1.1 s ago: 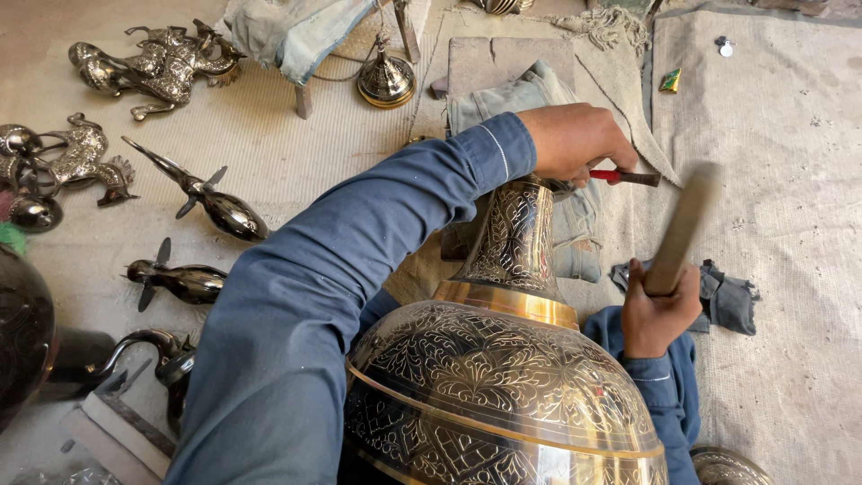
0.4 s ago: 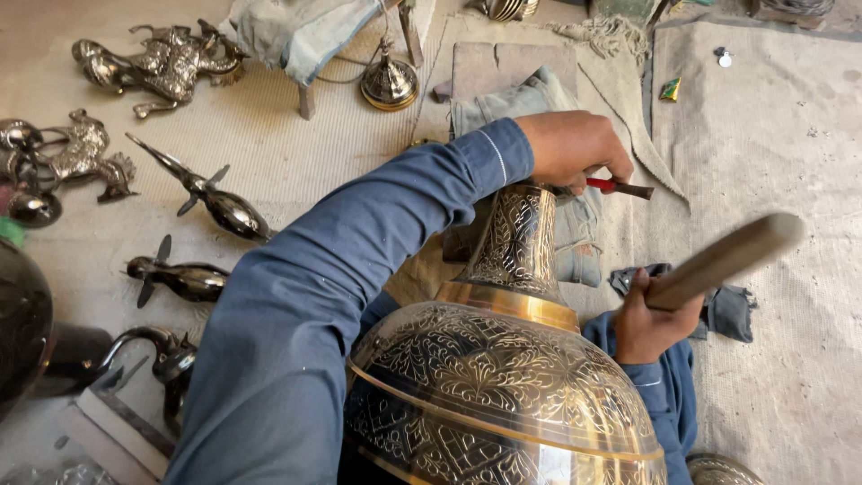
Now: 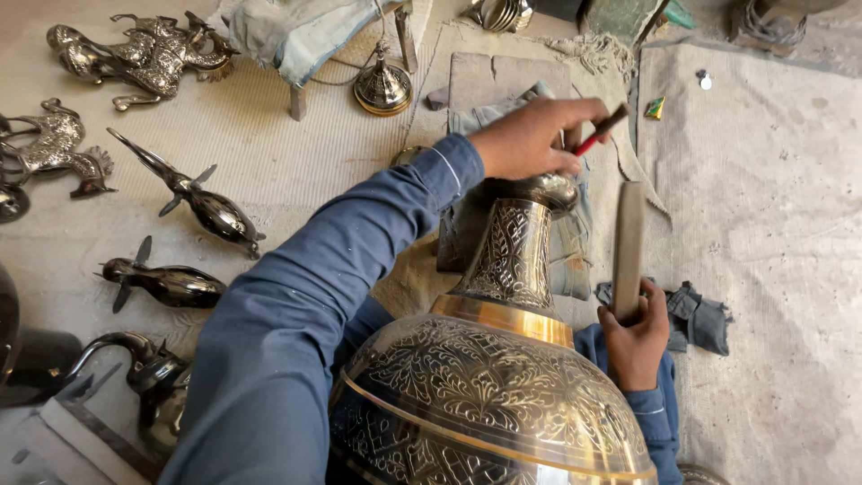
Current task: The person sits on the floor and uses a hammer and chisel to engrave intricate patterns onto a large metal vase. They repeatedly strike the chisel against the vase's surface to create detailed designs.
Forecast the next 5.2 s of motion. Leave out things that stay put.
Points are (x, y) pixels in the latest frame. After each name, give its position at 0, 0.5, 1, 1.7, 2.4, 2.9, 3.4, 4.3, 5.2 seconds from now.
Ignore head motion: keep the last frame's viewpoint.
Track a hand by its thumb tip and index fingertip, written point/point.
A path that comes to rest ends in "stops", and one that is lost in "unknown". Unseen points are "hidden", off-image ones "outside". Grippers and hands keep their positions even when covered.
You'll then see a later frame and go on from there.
red-handled metal chisel: (597, 133) (621, 172) (618, 158) (563, 140) (531, 169) hidden hidden (563, 136) (592, 147)
wooden mallet stick: (628, 256) (667, 235) (728, 206) (739, 147) (668, 174) (678, 189) (657, 175) (741, 164) (744, 195)
left hand: (580, 172)/(597, 140) (593, 195)/(648, 163) (590, 182)/(629, 147) (569, 166)/(561, 137) (546, 174)/(537, 159) (542, 171)/(535, 162) (543, 171)/(533, 162) (570, 159)/(562, 139) (587, 169)/(611, 133)
right hand: (602, 307)/(634, 279) (647, 290)/(691, 243) (723, 280)/(764, 224) (771, 183)/(748, 122) (690, 177)/(644, 131) (691, 195)/(653, 139) (684, 174)/(646, 128) (784, 154)/(749, 117) (750, 254)/(774, 209)

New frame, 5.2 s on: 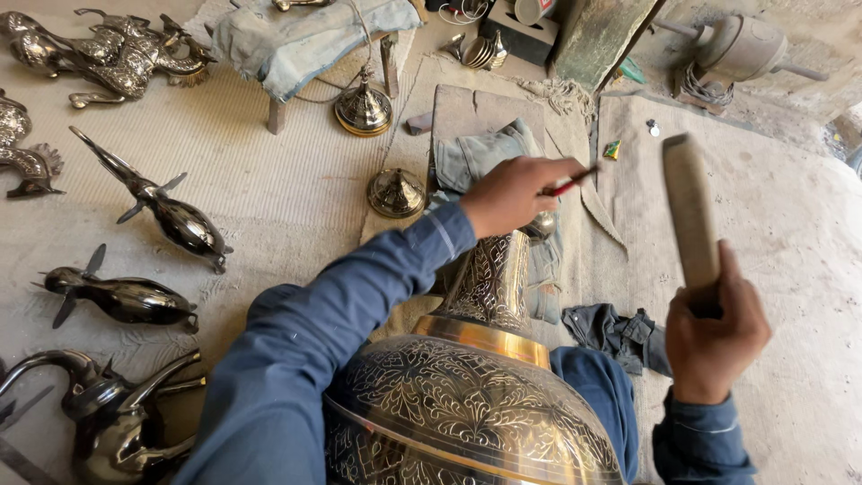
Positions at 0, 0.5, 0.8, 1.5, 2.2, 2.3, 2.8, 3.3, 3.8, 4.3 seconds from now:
red-handled metal chisel: (567, 185) (525, 192) (523, 196) (538, 194) (552, 192) (557, 197) (581, 222) (578, 212) (564, 209) (572, 236)
wooden mallet stick: (695, 236) (652, 211) (649, 215) (635, 230) (578, 268) (584, 269) (648, 280) (635, 254) (653, 244) (617, 271)
left hand: (562, 204)/(585, 173) (537, 201)/(523, 191) (535, 204)/(524, 192) (532, 209)/(525, 194) (546, 216)/(562, 177) (547, 220)/(571, 179) (551, 239)/(603, 217) (553, 232)/(590, 202) (552, 230)/(580, 202) (543, 245)/(577, 237)
right hand: (700, 288)/(720, 249) (707, 226)/(670, 183) (704, 233)/(663, 189) (683, 237)/(647, 186) (556, 312)/(581, 319) (554, 314)/(579, 315) (586, 300)/(606, 301) (615, 298)/(635, 305) (638, 291)/(653, 299) (590, 294)/(605, 304)

